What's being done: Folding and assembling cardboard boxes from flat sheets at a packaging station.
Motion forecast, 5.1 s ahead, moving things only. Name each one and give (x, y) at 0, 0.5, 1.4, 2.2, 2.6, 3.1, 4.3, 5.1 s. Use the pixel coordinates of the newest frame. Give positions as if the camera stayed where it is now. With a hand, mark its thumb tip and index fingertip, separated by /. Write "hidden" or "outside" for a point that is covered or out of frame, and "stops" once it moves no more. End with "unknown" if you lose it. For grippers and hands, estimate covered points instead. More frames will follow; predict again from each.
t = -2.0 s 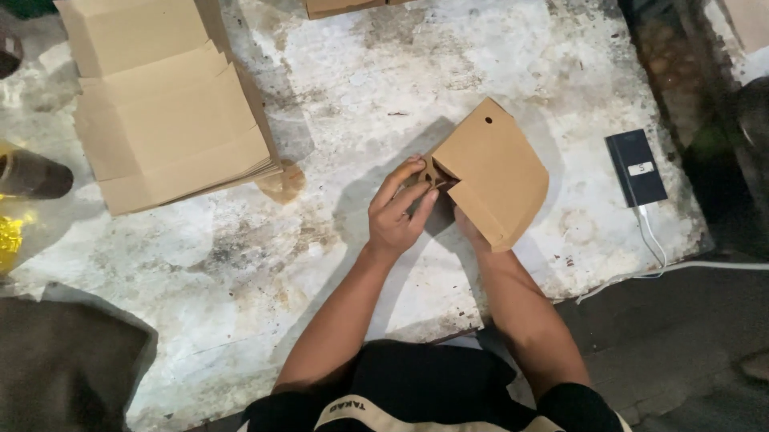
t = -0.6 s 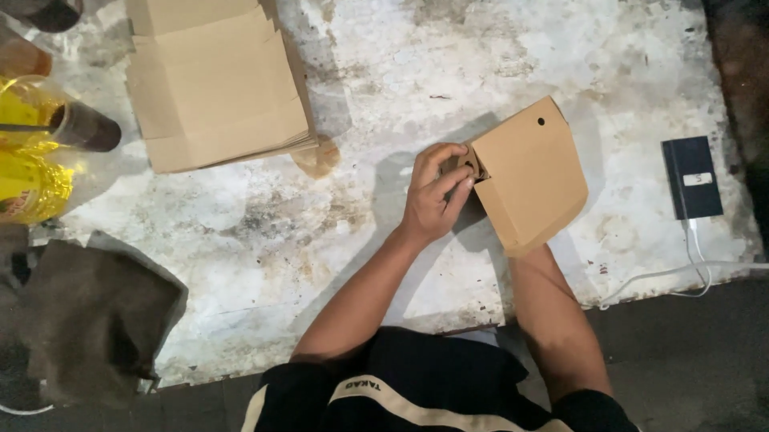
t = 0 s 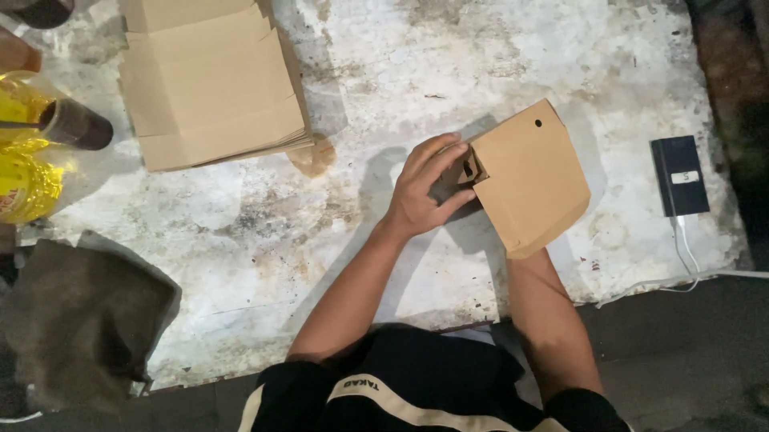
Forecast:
brown cardboard box: (524, 178) (517, 179) (467, 168) (452, 161) (423, 167) (420, 155) (416, 166) (471, 176)
left hand: (477, 189)/(464, 144) (478, 190)/(494, 173) (422, 151)/(430, 130) (512, 226)/(493, 199) (485, 197)/(475, 189) (469, 185)/(469, 185) (467, 191)/(472, 194) (409, 152)/(408, 130)
right hand: (522, 217)/(531, 215) (491, 171)/(502, 171) (507, 152)/(512, 134) (503, 176)/(528, 183) (471, 202)/(483, 196) (487, 193)/(490, 189) (475, 193)/(488, 181) (540, 168)/(574, 161)

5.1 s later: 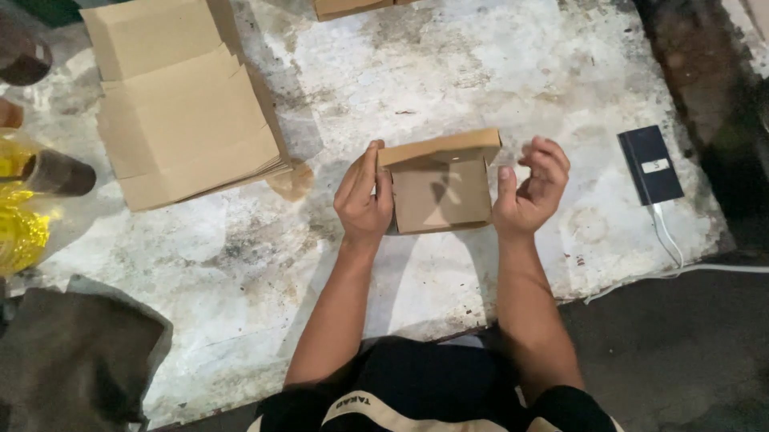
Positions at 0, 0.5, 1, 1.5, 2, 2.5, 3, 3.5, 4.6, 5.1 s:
brown cardboard box: (440, 180) (472, 172) (485, 168) (483, 171) (483, 166) (444, 159) (427, 136) (442, 141) (376, 55) hidden
left hand: (379, 164)/(373, 143) (426, 189)/(429, 178) (440, 190)/(441, 186) (438, 188)/(438, 184) (443, 191)/(445, 191) (392, 170)/(384, 151) (375, 164)/(365, 144) (417, 182)/(414, 163) (370, 108)/(354, 71) unknown
right hand: (505, 166)/(536, 155) (458, 206)/(455, 185) (453, 190)/(461, 189) (457, 190)/(459, 188) (458, 189)/(456, 188) (518, 163)/(526, 151) (482, 179)/(489, 137) (440, 193)/(453, 152) (428, 182)/(432, 163) (426, 176)/(419, 171)

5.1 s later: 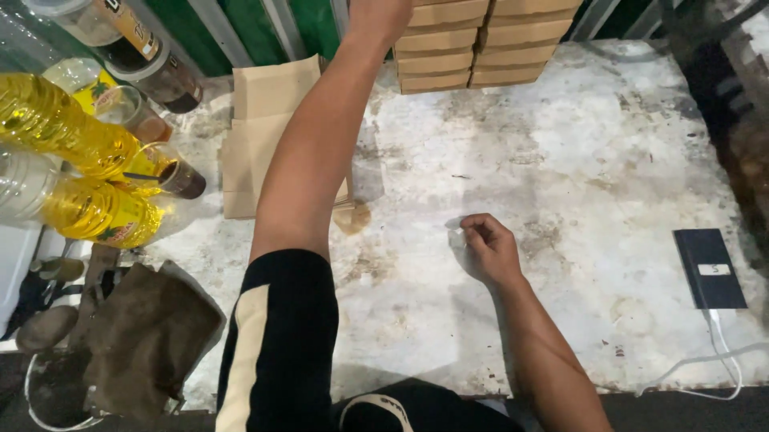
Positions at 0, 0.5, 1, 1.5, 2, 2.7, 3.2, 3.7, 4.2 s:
brown cardboard box blank: (267, 134) (267, 134) (270, 141) (334, 133) (445, 193) (434, 167) (429, 161) (434, 163) (427, 167)
right hand: (469, 229)/(464, 224) (464, 231)/(459, 228) (460, 230)/(455, 227) (472, 223)/(462, 223) (489, 224)/(492, 210) (491, 226)/(493, 222) (470, 238)/(481, 221) (467, 242)/(480, 223) (459, 242)/(465, 232)

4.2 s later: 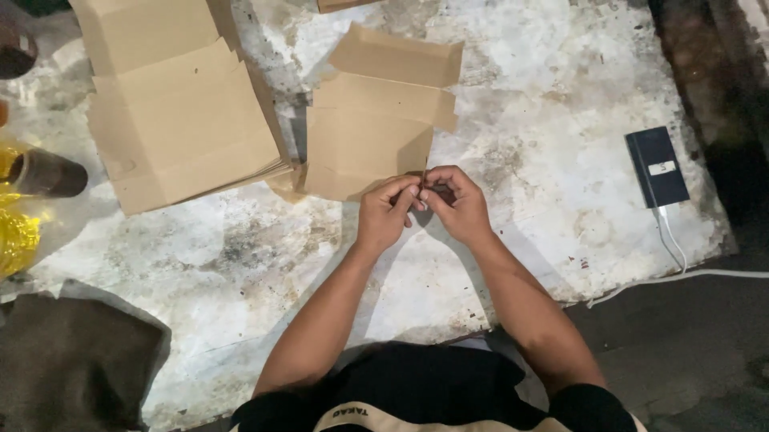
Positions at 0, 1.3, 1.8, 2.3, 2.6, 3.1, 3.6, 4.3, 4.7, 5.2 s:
brown cardboard box blank: (379, 118) (423, 117) (429, 99) (417, 98) (430, 102) (446, 108) (431, 121) (435, 130) (422, 138) (416, 153)
left hand: (414, 188)/(419, 178) (393, 177)/(377, 154) (401, 186)/(383, 154) (413, 190)/(393, 157) (413, 191)/(399, 161) (408, 186)/(396, 162) (366, 172)/(366, 152) (479, 146)/(466, 125) (453, 146)/(454, 137) (450, 175)/(450, 170)
right hand: (423, 193)/(428, 181) (421, 205)/(431, 188) (439, 178)/(440, 187) (427, 195)/(428, 180) (419, 197)/(426, 182) (416, 204)/(409, 179) (478, 161)/(494, 141) (455, 178)/(485, 139) (470, 166)/(470, 167) (461, 169)/(462, 180)

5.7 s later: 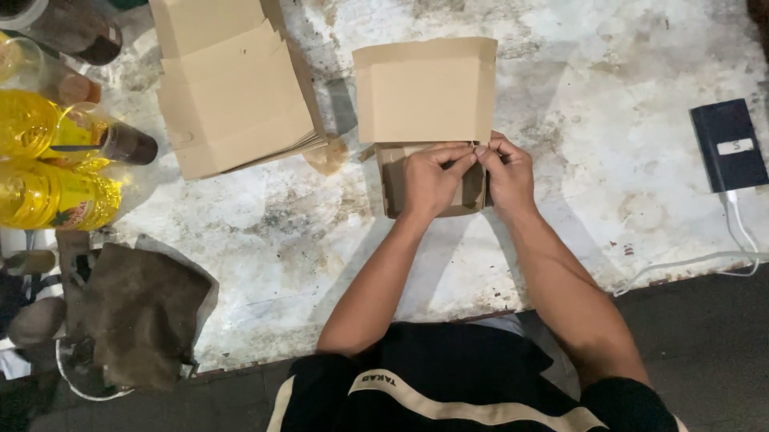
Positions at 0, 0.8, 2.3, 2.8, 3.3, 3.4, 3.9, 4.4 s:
brown cardboard box blank: (429, 132) (420, 136) (509, 104) (510, 109) (523, 114) (521, 115) (494, 132) (497, 126)
left hand: (472, 156)/(474, 147) (458, 154)/(460, 153) (475, 152)/(475, 128) (468, 162)/(467, 161) (461, 151)/(464, 153) (459, 154)/(461, 155) (465, 160)/(459, 156) (478, 164)/(472, 161)
right hand: (479, 150)/(480, 160) (472, 157)/(473, 150) (490, 165)/(500, 145) (501, 143)/(503, 159) (502, 149)/(505, 145) (497, 149)/(501, 144) (497, 161)/(491, 136) (505, 171)/(506, 147)

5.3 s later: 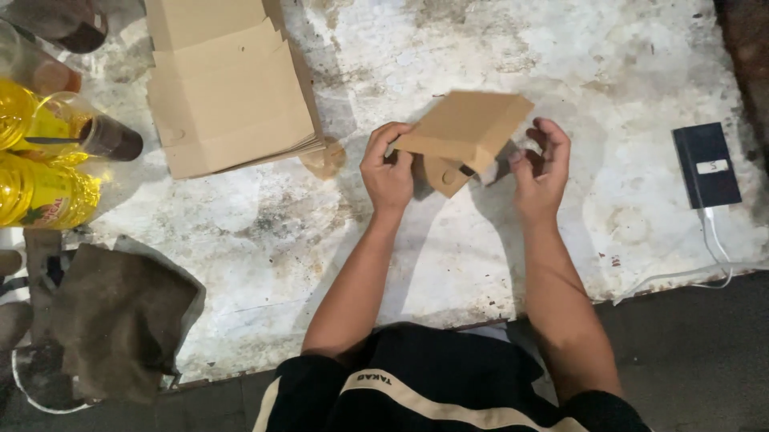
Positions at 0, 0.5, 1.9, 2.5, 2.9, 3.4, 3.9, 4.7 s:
brown cardboard box blank: (463, 138) (486, 147) (424, 155) (422, 157) (421, 159) (422, 152) (457, 162) (473, 156)
left hand: (406, 139)/(411, 127) (425, 142)/(425, 113) (479, 178)/(474, 180) (480, 182)/(480, 186) (479, 181)/(480, 189) (467, 173)/(476, 179) (470, 177)/(470, 165) (424, 161)/(418, 141)
right hand: (511, 150)/(539, 125) (545, 142)/(549, 117) (491, 181)/(494, 179) (486, 180)/(490, 179) (482, 183)/(488, 180) (475, 182)/(484, 173) (506, 171)/(527, 167) (500, 174)/(509, 169)

